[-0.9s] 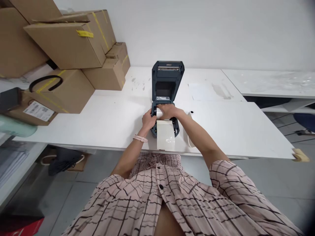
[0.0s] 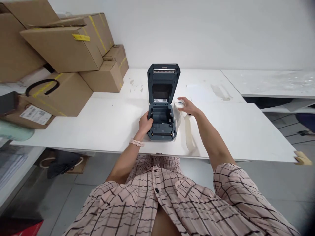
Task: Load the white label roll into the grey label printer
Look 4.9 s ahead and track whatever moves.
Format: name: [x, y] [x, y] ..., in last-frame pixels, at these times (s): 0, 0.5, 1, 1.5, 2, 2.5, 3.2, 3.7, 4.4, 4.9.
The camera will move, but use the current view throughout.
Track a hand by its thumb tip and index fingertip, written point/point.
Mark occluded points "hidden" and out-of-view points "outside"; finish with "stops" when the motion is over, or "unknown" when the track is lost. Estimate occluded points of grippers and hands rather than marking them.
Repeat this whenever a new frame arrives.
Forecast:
grey label printer with hinged lid: [162, 106] [162, 106] [162, 106] [162, 106] [162, 106] [162, 106] [162, 106] [161, 105] [162, 119] [161, 118]
thin white paper roll with black core: [188, 117] [187, 117] [160, 120] stops
left hand: [151, 120]/[153, 111] [151, 121]/[152, 111] [152, 120]/[153, 112] [154, 120]/[153, 111] [155, 119]/[153, 111] [156, 118]/[152, 110] [158, 116]/[152, 109] [162, 141]/[145, 125] [152, 127]/[142, 117] [156, 129]/[147, 120]
right hand: [178, 109]/[178, 99] [186, 120]/[184, 115] [160, 119]/[156, 114] [158, 138]/[154, 131] [158, 150]/[156, 135] [164, 141]/[157, 136] [164, 145]/[159, 138] [179, 67]/[177, 55] [171, 128]/[165, 121] [171, 129]/[164, 124]

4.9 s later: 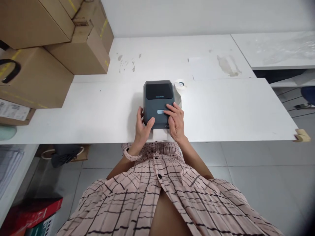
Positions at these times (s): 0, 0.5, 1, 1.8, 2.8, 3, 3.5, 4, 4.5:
grey label printer with hinged lid: [159, 105] [159, 105] [159, 105] [159, 99] [159, 88] stops
thin white paper roll with black core: [158, 105] [158, 105] [158, 105] [158, 105] [158, 104] [157, 107] [204, 110] [195, 107] [195, 107]
left hand: [153, 119]/[142, 108] [163, 130]/[158, 140] [151, 128]/[148, 140] [144, 99]/[139, 88] [149, 104]/[145, 94] [146, 104]/[144, 92] [145, 104]/[146, 96] [144, 104]/[145, 96] [146, 103]/[143, 93]
right hand: [171, 117]/[162, 111] [169, 120]/[161, 112] [161, 119]/[160, 113] [185, 94]/[192, 64] [156, 105]/[155, 105] [154, 108]/[150, 106] [203, 114]/[203, 104] [200, 105]/[199, 94] [177, 93]/[178, 83]

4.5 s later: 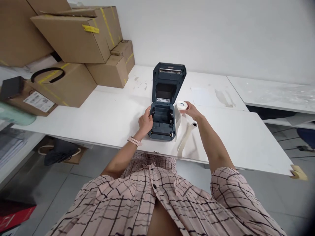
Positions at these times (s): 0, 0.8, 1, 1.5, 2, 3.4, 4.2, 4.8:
grey label printer with hinged lid: [164, 105] [164, 105] [164, 105] [164, 105] [164, 105] [163, 119] stops
wide white label roll: [182, 108] [161, 117] stops
left hand: [151, 116]/[151, 107] [151, 117]/[151, 107] [151, 117]/[152, 107] [151, 116]/[154, 110] [151, 116]/[153, 111] [154, 123]/[145, 115] [151, 137]/[147, 134] [145, 134]/[147, 136]
right hand: [179, 112]/[181, 104] [160, 124]/[158, 113] [158, 121]/[156, 112] [156, 137]/[154, 129] [153, 139]/[154, 129] [172, 128]/[180, 118] [171, 131]/[175, 118] [163, 132]/[164, 125]

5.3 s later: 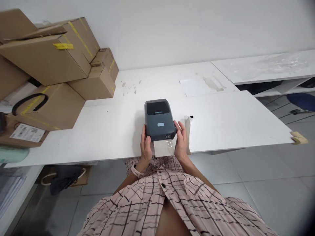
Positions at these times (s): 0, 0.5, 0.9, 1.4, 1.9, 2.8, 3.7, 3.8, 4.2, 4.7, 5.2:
grey label printer with hinged lid: [159, 120] [160, 120] [159, 110] [157, 105] stops
wide white label roll: [158, 116] [158, 116] [158, 116] [158, 116] [158, 116] [177, 105] stops
thin white paper roll with black core: [190, 119] [190, 119] [190, 119] [190, 119] [190, 119] [190, 119] [157, 118] stops
left hand: [148, 136]/[143, 125] [144, 135]/[144, 125] [145, 111]/[142, 103] [150, 121]/[147, 109] [149, 122]/[146, 109] [149, 122]/[145, 110] [149, 121]/[145, 110] [149, 121]/[145, 109] [150, 121]/[146, 110] [151, 120]/[146, 110] [153, 119]/[146, 109]
right hand: [178, 131]/[178, 121] [184, 129]/[179, 123] [180, 99]/[179, 87] [157, 93]/[157, 79] [157, 125]/[147, 106] [183, 106]/[183, 96] [156, 120]/[151, 115] [156, 121]/[151, 117] [169, 133]/[155, 130] [165, 141]/[155, 137] [165, 143]/[156, 138]

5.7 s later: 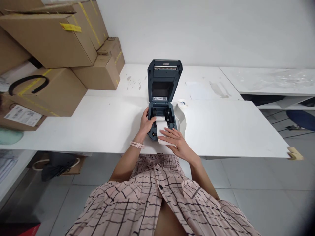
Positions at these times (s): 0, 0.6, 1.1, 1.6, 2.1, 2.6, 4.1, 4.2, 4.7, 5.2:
grey label printer with hinged lid: [162, 103] [162, 103] [163, 106] [162, 119] [163, 104] stops
thin white paper roll with black core: [160, 119] [160, 119] [160, 119] [160, 119] [160, 119] [160, 119] [160, 119] [160, 119] [160, 120] [202, 129]
left hand: [156, 117]/[150, 106] [159, 126]/[148, 116] [158, 141]/[146, 126] unknown
right hand: [166, 143]/[157, 137] [176, 148]/[168, 127] [191, 73]/[175, 70] [172, 130]/[166, 125] [171, 132]/[166, 125] [167, 133]/[165, 124] [164, 100]/[161, 98] [161, 110]/[159, 111] [160, 120]/[156, 119] [204, 133]/[202, 121]

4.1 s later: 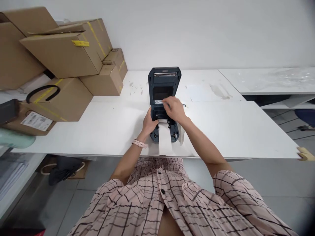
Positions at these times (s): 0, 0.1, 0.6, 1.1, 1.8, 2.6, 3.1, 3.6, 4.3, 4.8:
wide white label roll: [184, 106] [184, 106] [184, 106] [184, 106] [184, 106] [163, 114] [161, 117] stops
thin white paper roll with black core: [163, 121] [163, 121] [162, 121] [204, 129] [189, 119] stops
left hand: [158, 121]/[152, 106] [158, 121]/[153, 106] [155, 121]/[150, 106] [154, 121]/[152, 108] [154, 121]/[152, 108] [154, 121]/[151, 108] [155, 121]/[151, 108] [155, 121]/[151, 110] [160, 124]/[152, 113] [160, 132]/[144, 120]
right hand: [165, 103]/[162, 101] [162, 113]/[161, 113] [161, 122]/[157, 121] [205, 133]/[203, 121] [189, 113]/[190, 102] [163, 122]/[157, 110] [161, 125]/[156, 115] [162, 140]/[159, 129] [187, 91]/[184, 82] [186, 84]/[173, 83]

